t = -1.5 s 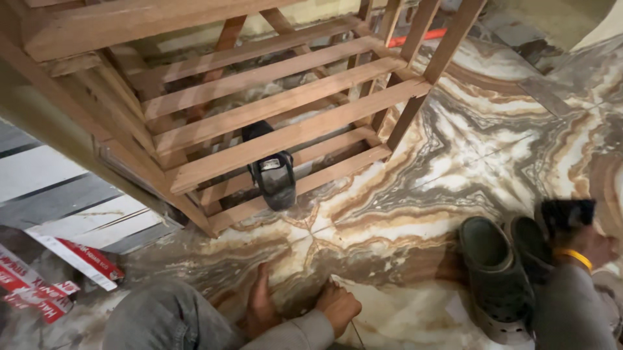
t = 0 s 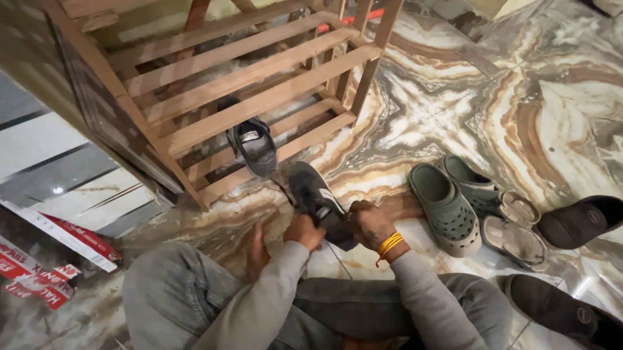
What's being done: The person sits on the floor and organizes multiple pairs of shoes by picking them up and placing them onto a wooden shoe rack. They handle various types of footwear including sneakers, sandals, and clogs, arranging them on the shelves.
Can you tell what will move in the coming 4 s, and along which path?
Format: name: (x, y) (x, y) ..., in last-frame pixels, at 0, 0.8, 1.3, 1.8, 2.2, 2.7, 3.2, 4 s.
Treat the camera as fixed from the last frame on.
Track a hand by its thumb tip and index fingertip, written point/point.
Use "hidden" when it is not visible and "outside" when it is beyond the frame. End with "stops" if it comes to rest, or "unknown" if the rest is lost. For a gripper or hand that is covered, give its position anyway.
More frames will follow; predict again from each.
black sneaker: (319, 201) (276, 198) (221, 161) (217, 163) (213, 158) (211, 163) stops
left hand: (325, 226)/(315, 230) (290, 207)/(278, 224) (218, 170)/(208, 171) (237, 188)/(233, 186) (225, 177)/(223, 177) (269, 172)/(256, 148) (266, 170)/(255, 171) (236, 183)/(234, 179)
right hand: (357, 231)/(352, 224) (370, 193)/(369, 190) (364, 200)/(368, 202) (360, 205)/(365, 207) (361, 209)/(362, 209) (359, 212)/(367, 216) stops

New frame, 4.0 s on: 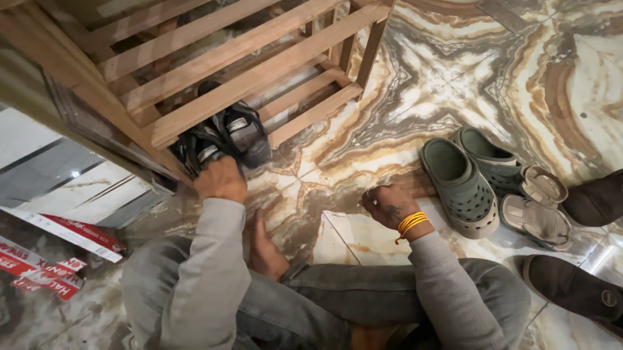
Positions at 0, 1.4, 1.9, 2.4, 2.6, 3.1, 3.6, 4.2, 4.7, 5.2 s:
brown slip-on shoe: (579, 289) (579, 289) (579, 289) (579, 289) (579, 289) (579, 289) (590, 298) (612, 203) (360, 183) (346, 197)
left hand: (230, 170)/(228, 166) (228, 189)/(228, 179) (248, 203)/(248, 193) (323, 239)/(327, 224) (327, 242)/(328, 224) (324, 240)/(326, 228) (315, 247)/(318, 230) (315, 247)/(317, 233) (325, 246)/(323, 233) (365, 227)/(347, 241)
right hand: (361, 203)/(369, 205) (367, 208)/(375, 208) (368, 207)/(373, 204) (485, 176)/(495, 183) (459, 168)/(480, 177) (488, 177)/(491, 180) (602, 293)/(593, 321) outside (374, 192)/(373, 185) (378, 221)/(386, 219)

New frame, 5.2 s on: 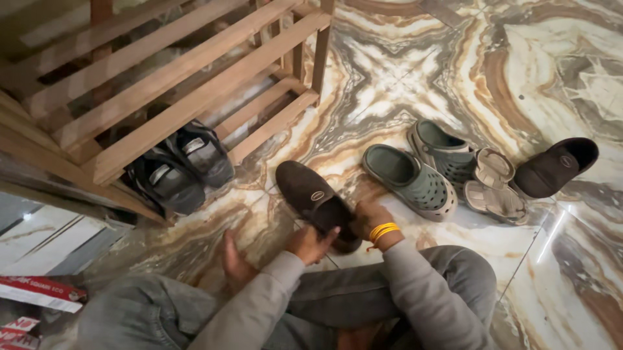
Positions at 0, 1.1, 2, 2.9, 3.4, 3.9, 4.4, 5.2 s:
brown slip-on shoe: (316, 204) (293, 90) (283, 83) stops
brown slip-on shoe: (556, 167) (556, 167) (556, 167) (556, 167) (479, 177) (402, 188) (325, 198) (303, 194)
left hand: (338, 232)/(323, 248) (302, 111)/(293, 112) (339, 230)/(329, 204) (343, 217)/(344, 220) (342, 215)/(342, 216) (334, 224)/(328, 214) (323, 230)/(317, 232) (316, 226)/(308, 233)
right hand: (352, 223)/(359, 220) (349, 224)/(360, 225) (376, 212)/(378, 204) (529, 155)/(542, 161) unknown

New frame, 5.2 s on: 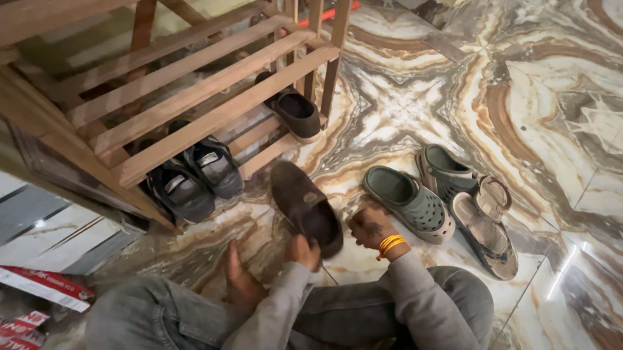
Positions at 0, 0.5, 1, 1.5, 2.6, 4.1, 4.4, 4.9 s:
brown slip-on shoe: (306, 208) (281, 133) (288, 121) (280, 113) (270, 120) stops
green clog: (410, 203) (410, 203) (410, 203) (410, 203) (409, 197) (352, 211) (321, 200) (314, 198)
green clog: (448, 173) (448, 173) (448, 173) (448, 173) (448, 173) (413, 176) (412, 176) (382, 200)
left hand: (316, 239)/(308, 246) (286, 158)/(285, 165) (305, 139)/(277, 132) (293, 140)/(279, 133) (342, 272)/(340, 239) (338, 261)/(335, 257) (325, 251)/(323, 249) (318, 243)/(309, 242)
right hand: (351, 225)/(356, 233) (348, 235)/(358, 233) (344, 233)/(354, 231) (343, 238)/(353, 233) (408, 186)/(424, 189) (417, 177)/(417, 175) (417, 175)/(419, 176) (397, 190)/(402, 188)

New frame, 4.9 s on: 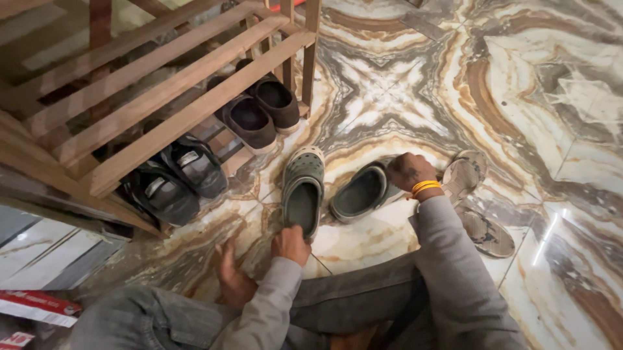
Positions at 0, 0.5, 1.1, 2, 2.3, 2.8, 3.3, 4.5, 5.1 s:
green clog: (303, 192) (306, 193) (314, 196) (314, 189) (315, 191) (294, 156) (103, 110) (72, 108) (72, 108)
green clog: (370, 190) (365, 204) (352, 202) stops
left hand: (309, 239)/(299, 238) (317, 238)/(294, 218) (326, 244)/(312, 235) (330, 223)/(321, 218) (311, 199)/(293, 190) (267, 180)/(251, 159) (84, 118)/(59, 109) (232, 160)/(226, 159) (347, 233)/(330, 235)
right hand: (384, 178)/(389, 176) (381, 194)/(387, 186) (363, 197)/(367, 189) (380, 219)/(390, 207) (371, 222)/(381, 214) (374, 219)/(383, 213) (371, 222)/(379, 218) (371, 218)/(383, 213) (364, 204)/(373, 206)

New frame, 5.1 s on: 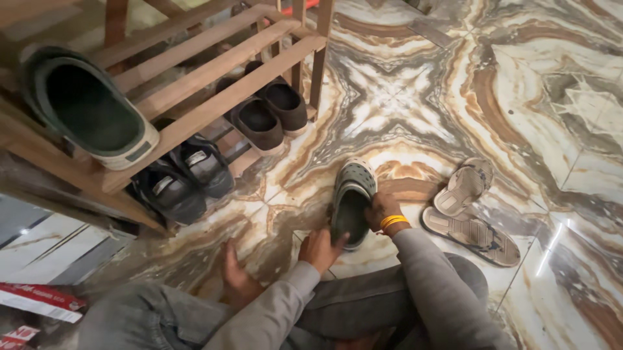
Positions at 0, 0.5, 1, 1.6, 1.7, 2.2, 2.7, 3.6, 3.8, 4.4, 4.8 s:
green clog: (353, 202) (341, 188) (289, 108) (155, 75) (154, 77) stops
beige flip-flop: (463, 187) (463, 187) (463, 187) (463, 187) (463, 187) (463, 187) (463, 187) (430, 171) (387, 180) (324, 200) (324, 200)
beige flip-flop: (472, 236) (472, 236) (472, 236) (472, 236) (472, 236) (472, 236) (472, 236) (472, 236) (472, 236) (472, 236) (439, 223)
left hand: (348, 236)/(331, 238) (327, 213)/(317, 223) (277, 154)/(272, 160) (160, 93)/(146, 101) (160, 94)/(145, 101) (206, 107)/(188, 111) (309, 201)/(309, 202) (331, 258)/(328, 254) (338, 253)/(327, 248) (306, 221)/(302, 223) (309, 226)/(304, 225)
right hand: (366, 208)/(374, 210) (354, 199)/(361, 201) (359, 225)/(368, 221) (356, 228)/(362, 219) (355, 228)/(362, 220) (356, 229)/(363, 223) (364, 222)/(371, 214) (434, 185)/(445, 180) (398, 195)/(400, 197) (429, 185)/(444, 180) (456, 195)/(471, 193)

